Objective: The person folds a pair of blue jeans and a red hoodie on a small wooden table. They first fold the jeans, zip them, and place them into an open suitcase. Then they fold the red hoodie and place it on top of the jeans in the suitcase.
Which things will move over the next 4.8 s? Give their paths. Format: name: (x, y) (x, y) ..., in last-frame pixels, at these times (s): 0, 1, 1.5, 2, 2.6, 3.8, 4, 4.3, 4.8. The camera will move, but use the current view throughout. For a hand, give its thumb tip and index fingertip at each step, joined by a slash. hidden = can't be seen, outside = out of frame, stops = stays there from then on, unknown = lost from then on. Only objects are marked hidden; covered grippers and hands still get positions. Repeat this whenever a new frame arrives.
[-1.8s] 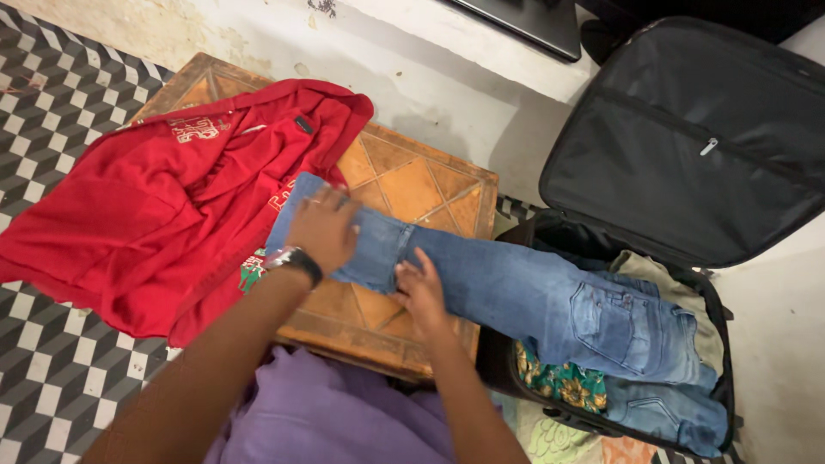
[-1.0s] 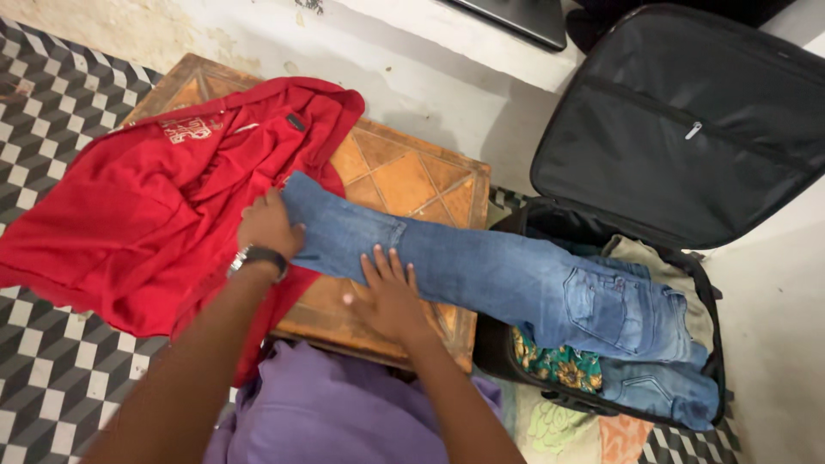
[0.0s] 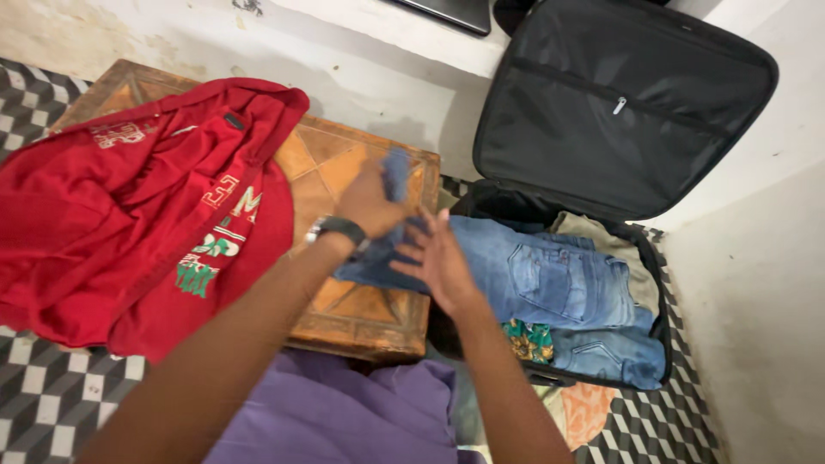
blue jeans: (496, 268) (479, 262) (490, 264) (487, 262) (353, 216) (249, 239) (280, 251) (321, 257) (325, 251)
left hand: (411, 204)/(380, 168) (374, 235)/(375, 229) (379, 225)/(375, 225) (366, 202)/(368, 191) (178, 163)/(173, 148) (101, 200)/(64, 165) (178, 201)/(149, 158) (283, 203)/(263, 170) (350, 246)/(349, 225)
right hand: (445, 215)/(421, 209) (577, 283)/(600, 283) (613, 299)/(610, 314) (620, 293)/(611, 280) (521, 229)/(518, 210) (223, 280)/(232, 243) (224, 288)/(230, 247) (260, 312)/(250, 285) (373, 280)/(375, 266)

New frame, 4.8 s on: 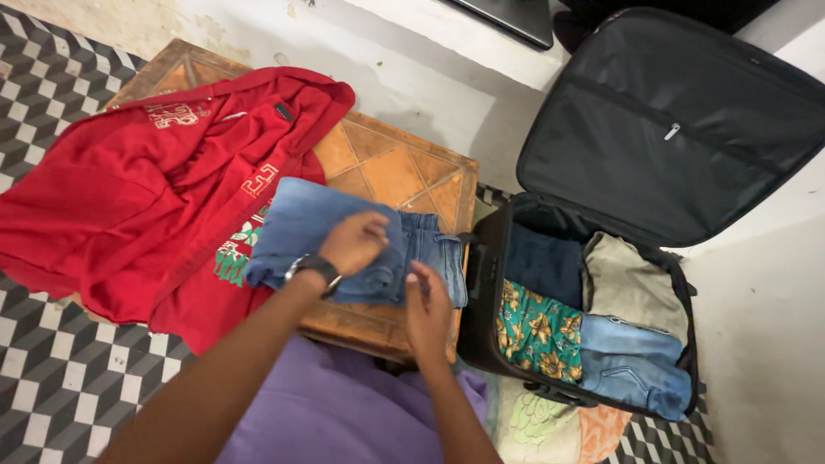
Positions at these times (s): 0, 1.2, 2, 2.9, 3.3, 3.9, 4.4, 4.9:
blue jeans: (361, 245) (362, 249) (359, 248) (353, 250) (366, 252) (343, 247) (341, 251) (288, 244)
left hand: (387, 243)/(386, 221) (322, 251)/(259, 204) (302, 246)/(256, 216) (394, 285)/(373, 230) (325, 219)/(327, 191) (158, 223)/(147, 194) (302, 272)/(307, 215) (24, 150)/(43, 131)
right hand: (409, 279)/(411, 265) (350, 268)/(369, 231) (416, 266)/(441, 243) (416, 270)/(443, 262) (417, 268)/(426, 261) (483, 254)/(494, 246) (373, 274)/(393, 236) (356, 292)/(370, 254)

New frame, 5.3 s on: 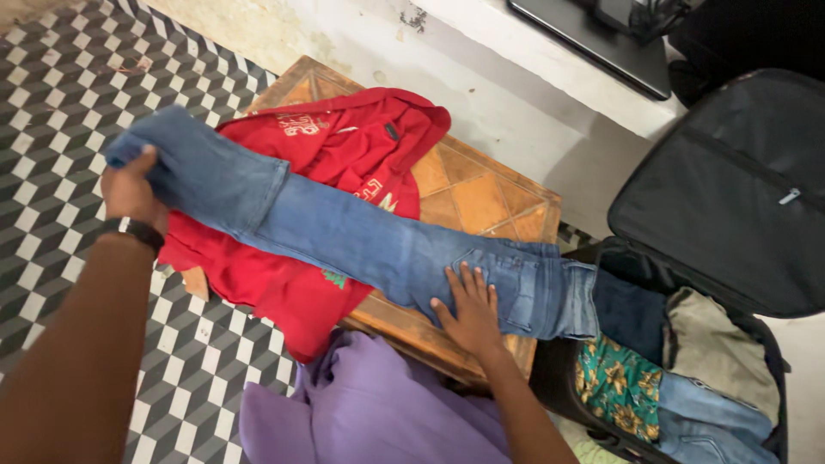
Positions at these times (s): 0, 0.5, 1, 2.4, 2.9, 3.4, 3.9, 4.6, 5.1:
blue jeans: (355, 238) (358, 241) (376, 248) (408, 257) (414, 256) (425, 273) (476, 266) (472, 271) (468, 270)
left hand: (151, 149)/(146, 139) (266, 225)/(249, 195) (235, 131)/(237, 103) (326, 226)/(312, 186) (269, 205)/(238, 181) (288, 187)/(275, 170) (449, 223)/(431, 189) (436, 259)/(426, 218) (402, 236)/(375, 200)
right hand: (433, 303)/(449, 268) (433, 301)/(449, 266) (431, 300)/(449, 266) (385, 262)/(409, 230) (382, 246)/(406, 219) (343, 256)/(355, 220) (484, 238)/(448, 224) (463, 267)/(490, 237) (461, 257)/(490, 240)

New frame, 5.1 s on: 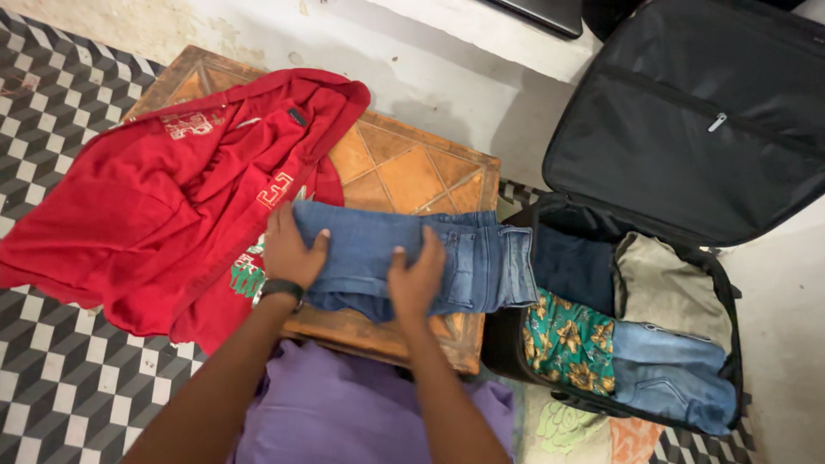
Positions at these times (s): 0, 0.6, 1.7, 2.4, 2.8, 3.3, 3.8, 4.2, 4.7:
blue jeans: (406, 258) (395, 265) (391, 260) (375, 246) (382, 258) (378, 264) (375, 265) (366, 270) (376, 298)
left hand: (330, 235)/(292, 202) (282, 221)/(254, 196) (310, 234)/(304, 214) (444, 223)/(415, 196) (414, 229)/(425, 211) (381, 251)/(365, 211) (373, 252)/(306, 220) (359, 285)/(334, 276) (341, 316)/(354, 283)
right hand: (395, 247)/(422, 223) (389, 244)/(403, 220) (338, 268)/(361, 224) (420, 272)/(393, 260) (475, 261)/(477, 239) (388, 265)/(416, 235) (391, 266)/(418, 236) (389, 272)/(417, 240) (405, 295)/(432, 264)

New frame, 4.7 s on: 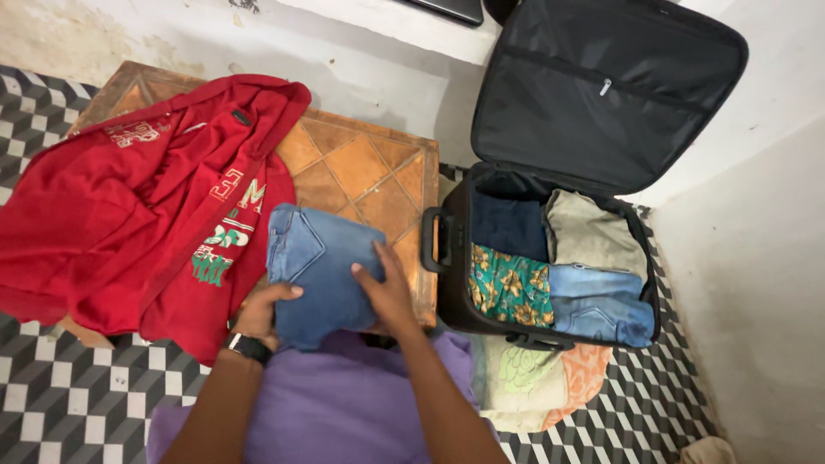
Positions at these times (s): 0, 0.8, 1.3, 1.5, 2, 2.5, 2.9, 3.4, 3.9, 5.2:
blue jeans: (327, 275) (550, 258) (544, 207) (534, 209) (524, 207) (513, 210) (511, 212) (509, 214) (507, 211) (516, 218)
left hand: (295, 293)/(306, 265) (485, 252)/(510, 257) (530, 214)/(498, 166) (522, 224)/(497, 176) (508, 230)/(500, 191) (508, 240)/(500, 204) (500, 254)/(501, 200) (497, 260)/(501, 190) (494, 267)/(497, 217) (494, 301)/(492, 247)
right hand: (353, 268)/(377, 240) (648, 273)/(589, 250) (586, 211)/(596, 187) (572, 216)/(587, 189) (557, 214)/(576, 195) (510, 219)/(522, 196) (506, 226)/(520, 198) (507, 228)/(519, 202) (506, 225)/(520, 201) (474, 211)/(496, 184)

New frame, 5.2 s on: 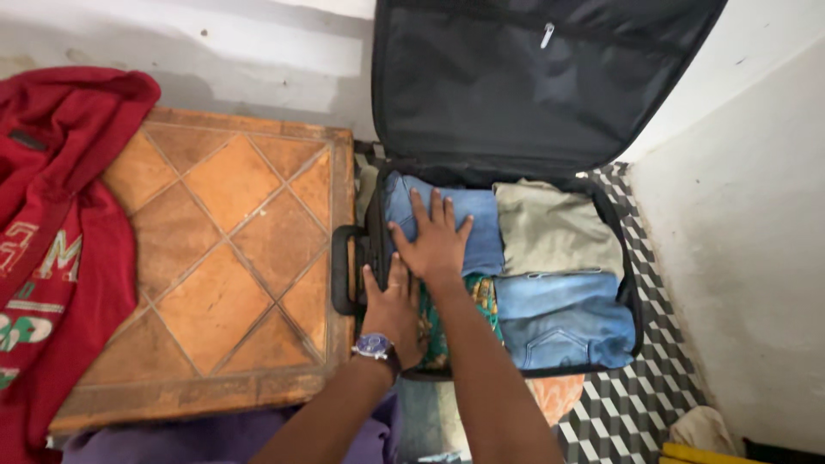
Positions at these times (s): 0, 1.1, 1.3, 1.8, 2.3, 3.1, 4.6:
red hoodie: (62, 245) (62, 245) (62, 245) (43, 253) (64, 264) (135, 248) (189, 253)
left hand: (423, 341)/(415, 271) (425, 374)/(424, 313) (349, 378)/(341, 325) outside (154, 378)/(145, 333) outside (162, 422)/(164, 362)
right hand: (391, 224)/(415, 185) (427, 282)/(435, 253) (360, 317)/(380, 277) (169, 402)/(193, 361) (151, 410)/(183, 371) (274, 314)/(272, 292) outside

